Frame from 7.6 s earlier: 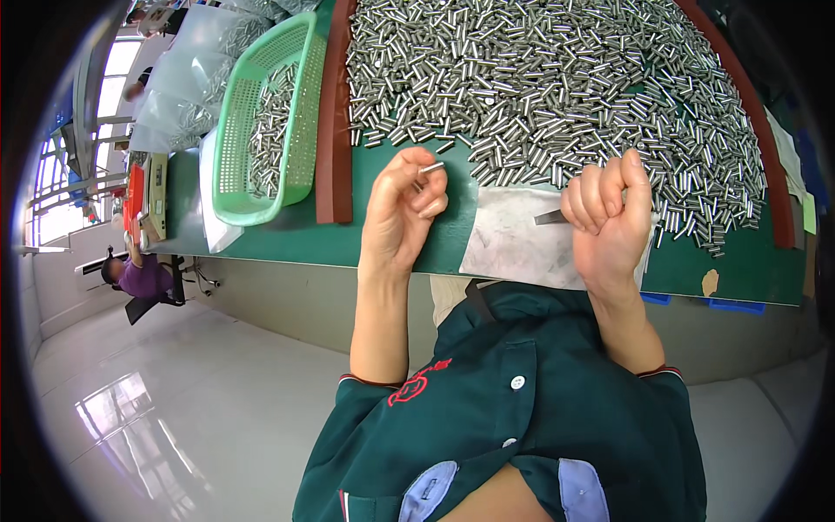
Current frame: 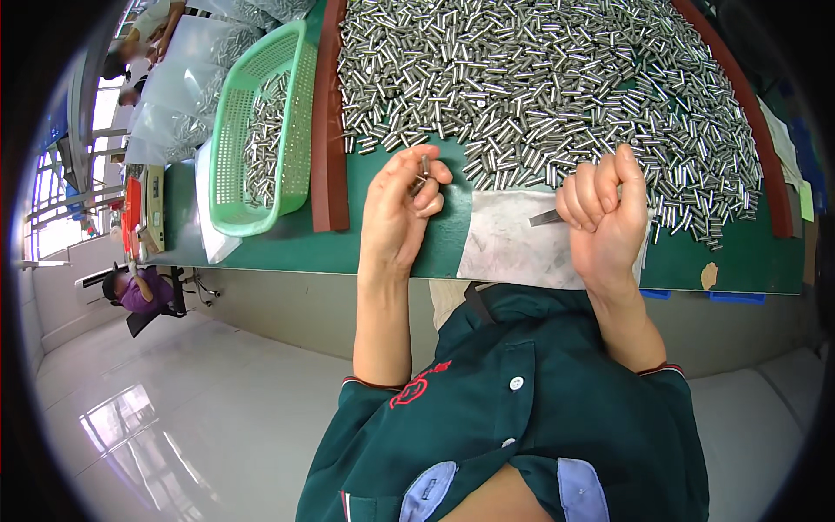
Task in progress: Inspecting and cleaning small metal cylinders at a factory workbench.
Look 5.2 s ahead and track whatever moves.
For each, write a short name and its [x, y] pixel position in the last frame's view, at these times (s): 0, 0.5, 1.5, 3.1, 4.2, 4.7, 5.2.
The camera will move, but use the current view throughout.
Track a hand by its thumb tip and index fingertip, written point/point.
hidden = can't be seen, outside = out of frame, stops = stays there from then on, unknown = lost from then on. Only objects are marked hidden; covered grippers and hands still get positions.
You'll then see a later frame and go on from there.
small metal cylinder: hidden [441, 134] [430, 163] hidden hidden hidden hidden
small metal cylinder: hidden hidden hidden [435, 178] [401, 195] [439, 176] [438, 179]
left hand: [408, 159]/[428, 156] [438, 142]/[426, 143] [411, 157]/[431, 153] [448, 175]/[466, 170] [385, 208]/[386, 202] [418, 185]/[425, 165] [427, 175]/[430, 174]

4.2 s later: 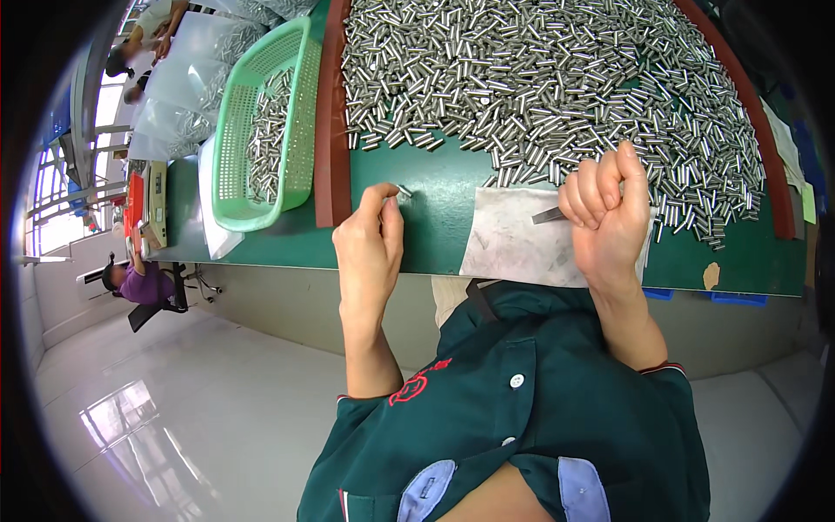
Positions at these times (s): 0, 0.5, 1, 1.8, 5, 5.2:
small metal cylinder: [403, 191] [441, 173] [441, 175] [440, 179] hidden hidden
left hand: [387, 204]/[388, 197] [420, 181]/[427, 161] [429, 171]/[433, 170] [440, 179]/[450, 172] [422, 150]/[417, 142] [421, 147]/[420, 138]

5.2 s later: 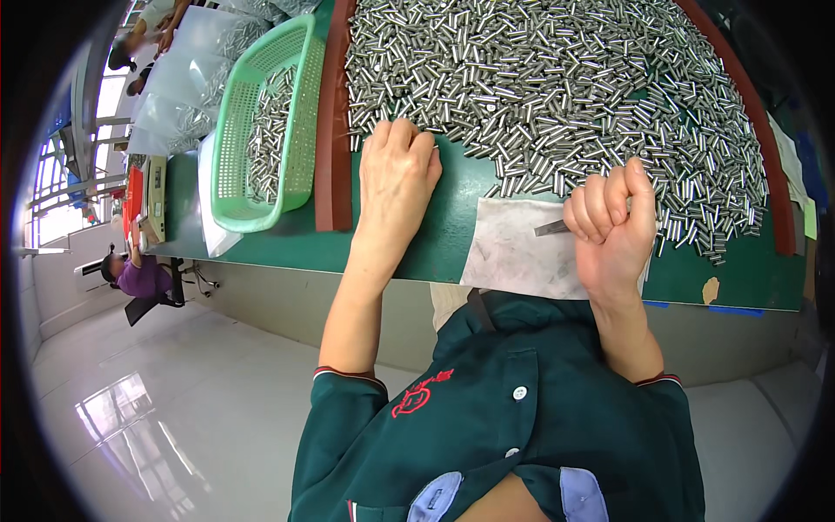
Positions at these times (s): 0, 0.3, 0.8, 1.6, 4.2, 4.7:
small metal cylinder: [434, 147] [466, 179] [515, 232] [512, 231] hidden hidden
left hand: [424, 152]/[423, 142] [453, 190]/[452, 185] [514, 240]/[507, 232] [511, 241]/[502, 229] [491, 194]/[478, 188] [484, 185]/[467, 172]

